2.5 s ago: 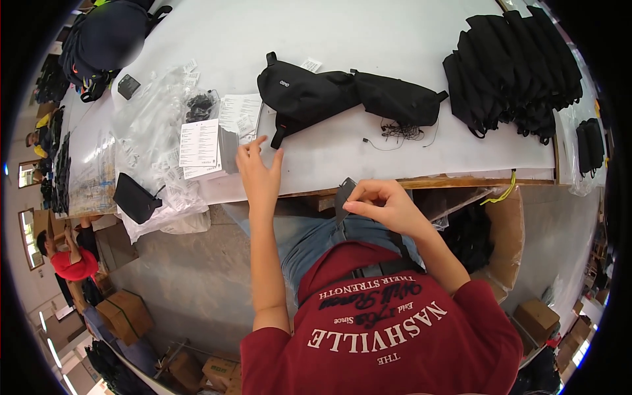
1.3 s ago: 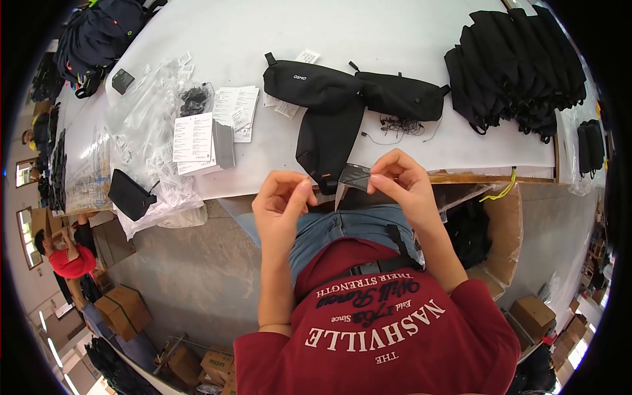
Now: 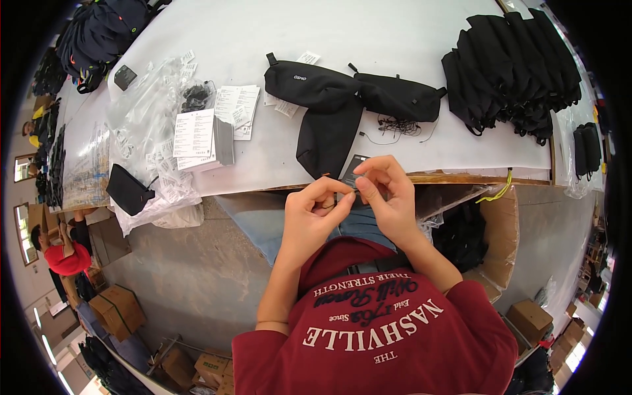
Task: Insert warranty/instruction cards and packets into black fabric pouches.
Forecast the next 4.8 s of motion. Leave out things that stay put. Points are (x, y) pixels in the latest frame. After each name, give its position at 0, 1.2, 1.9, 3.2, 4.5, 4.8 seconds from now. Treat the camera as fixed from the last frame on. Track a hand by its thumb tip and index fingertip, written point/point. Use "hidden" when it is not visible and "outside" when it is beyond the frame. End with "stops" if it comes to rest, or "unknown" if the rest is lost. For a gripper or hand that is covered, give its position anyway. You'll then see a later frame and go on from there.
black fabric zip pouch: (327, 140) (193, 184) (347, 165) (339, 211) (360, 249) (368, 224)
black and white hang-tag card: (355, 172) (279, 215) hidden hidden (412, 138) (357, 180)
right hand: (356, 182)/(358, 172) (394, 151)/(386, 143) (378, 161)/(386, 163) (386, 226)/(367, 193) (417, 125)/(408, 135) (360, 188)/(391, 198)

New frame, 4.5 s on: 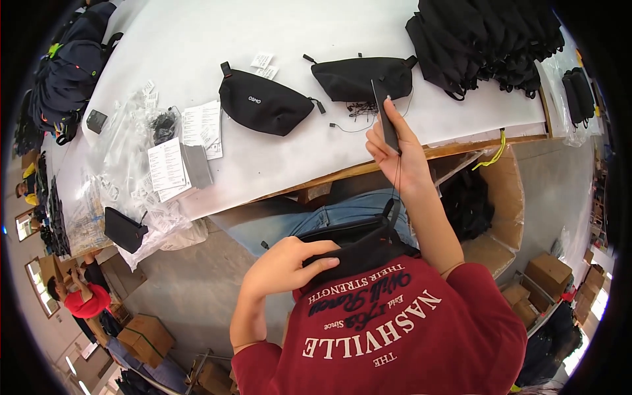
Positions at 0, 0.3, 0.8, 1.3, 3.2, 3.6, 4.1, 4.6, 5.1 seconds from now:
black fabric zip pouch: (351, 247) (351, 222) (339, 222) (338, 187) (314, 174) (280, 166) (256, 170) (278, 151) (316, 182)
black and white hang-tag card: (385, 118) (331, 177) hidden hidden hidden hidden hidden hidden hidden
left hand: (336, 264)/(336, 257) (337, 240)/(327, 228) (331, 227)/(326, 220) (267, 57)/(258, 57) (318, 176)/(317, 152) (273, 156)/(284, 141) (245, 152)/(253, 164) (249, 161)/(269, 139) (277, 208)/(274, 175)
right hand: (388, 103)/(380, 116) (335, 186)/(373, 189) (359, 235)/(366, 218) (376, 198)/(380, 186) (333, 117)/(330, 101) (324, 177)/(323, 169) (319, 226)/(320, 218) (331, 191)/(293, 173) (369, 172)/(356, 154)

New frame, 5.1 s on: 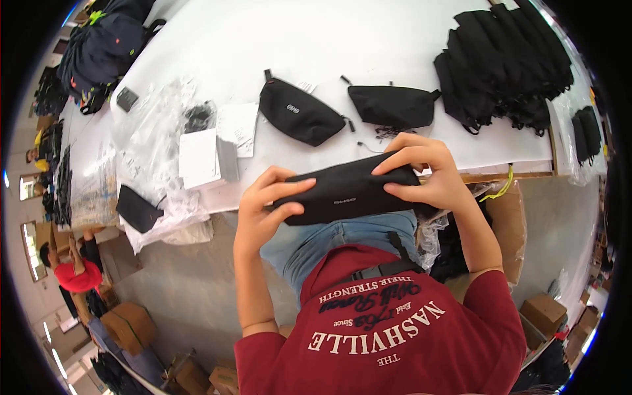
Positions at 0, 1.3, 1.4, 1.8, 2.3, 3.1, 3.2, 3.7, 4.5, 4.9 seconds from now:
black fabric zip pouch: (346, 191) (536, 22) (543, 26) hidden hidden hidden hidden hidden hidden hidden
black and white hang-tag card: (199, 154) (199, 154) (199, 154) (199, 154) (195, 154) (309, 169) (316, 175) (324, 197) (340, 198) (342, 185)
thin black tag string: (423, 139) (423, 139) (423, 139) (421, 147) (434, 128) (365, 156) (347, 165) (347, 177) (352, 185) (360, 188)
left hand: (304, 212)/(306, 181) outside (220, 350)/(253, 357) (187, 162)/(158, 164) (194, 161)/(169, 160) (336, 179)/(306, 141) (342, 181)/(318, 151) (331, 191)/(330, 178) (278, 134)/(286, 118) (295, 112)/(286, 119)
right hand: (390, 189)/(381, 171) (546, 43)/(541, 34) (495, 88)/(490, 81) (422, 155)/(425, 150) (432, 133)/(440, 132) (371, 151)/(376, 147) (354, 163)/(359, 158) (349, 180)/(354, 172) (350, 187)/(353, 190) (360, 185)/(362, 188)

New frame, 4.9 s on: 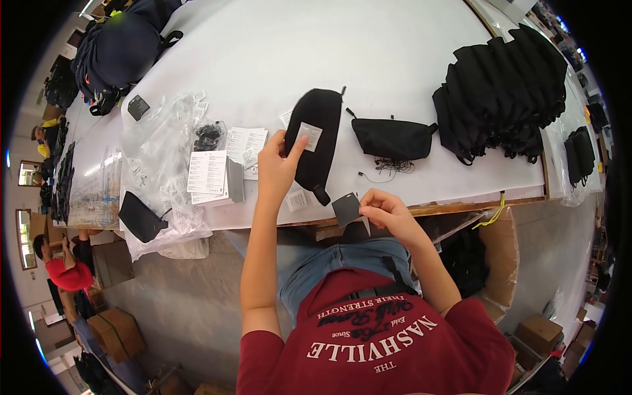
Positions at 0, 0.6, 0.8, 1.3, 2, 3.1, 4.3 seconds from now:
black fabric zip pouch: (314, 141) (313, 159) (313, 159) (317, 165) (313, 169) (309, 174) (309, 174)
black and white hang-tag card: (347, 209) (351, 213) (347, 214) (342, 213) (335, 210) hidden (334, 231)
thin black tag string: (363, 212) (366, 216) (358, 212) (339, 202) hidden (314, 219) (319, 220)
left hand: (307, 137)/(296, 143) (287, 181)/(299, 171) (308, 213)/(320, 205) (322, 216)/(318, 207) (309, 217)/(305, 214) (307, 220)/(306, 216) (319, 226)/(316, 226)
right hand: (363, 210)/(364, 213) (362, 213)/(364, 215) (355, 214)/(357, 214) (338, 215)/(336, 208) (339, 216)/(336, 210) (323, 223)/(324, 215) (330, 214)/(325, 200)

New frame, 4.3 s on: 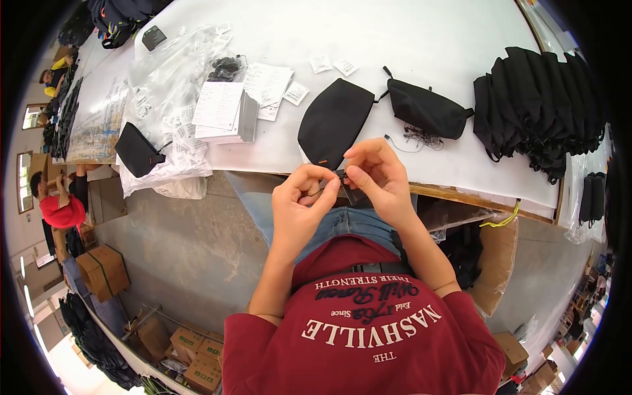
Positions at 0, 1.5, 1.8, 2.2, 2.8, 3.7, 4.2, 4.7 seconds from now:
black fabric zip pouch: (336, 122) (340, 144) (359, 155) (365, 181) (341, 170) (326, 216) (345, 242) (348, 216)
black and white hang-tag card: (350, 192) hidden (404, 247) (401, 241) (396, 232) (440, 168) (389, 154) (393, 150)
thin black tag string: (341, 176) hidden hidden hidden hidden (399, 178) (400, 199) hidden
left hand: (335, 182)/(331, 181) (382, 229)/(378, 222) (345, 184)/(357, 166) (345, 196)/(355, 188) (324, 189)/(324, 177) (314, 231)/(309, 224) (334, 253)/(325, 249) (332, 230)/(329, 214)
right hand: (350, 171)/(349, 155) (369, 142)/(363, 152) (385, 185)/(396, 183) (391, 191)/(399, 190) (394, 220)/(383, 161) (437, 179)/(437, 165) (396, 152)/(387, 166) (403, 142)/(401, 171)

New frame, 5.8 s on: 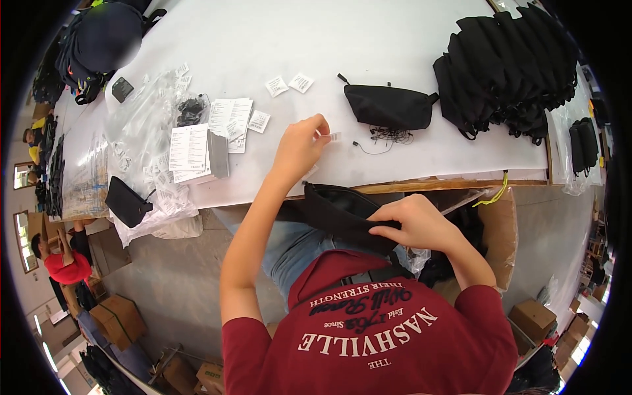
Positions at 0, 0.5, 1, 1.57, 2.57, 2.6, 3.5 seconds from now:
black fabric zip pouch: (348, 215) (327, 165) (297, 172) (334, 192) (294, 182) (292, 181) (319, 197)
left hand: (329, 144)/(330, 130) (295, 164)/(264, 137) (284, 175)/(290, 160) (339, 189)/(333, 171) (288, 170)/(295, 162) (285, 168)/(294, 162) (277, 206)/(255, 176)
right hand: (375, 234)/(374, 224) (369, 197)/(367, 186) (357, 171)/(348, 183) (357, 134)/(359, 133) (330, 216)/(338, 213) (329, 219)/(337, 216) (361, 199)/(349, 170)

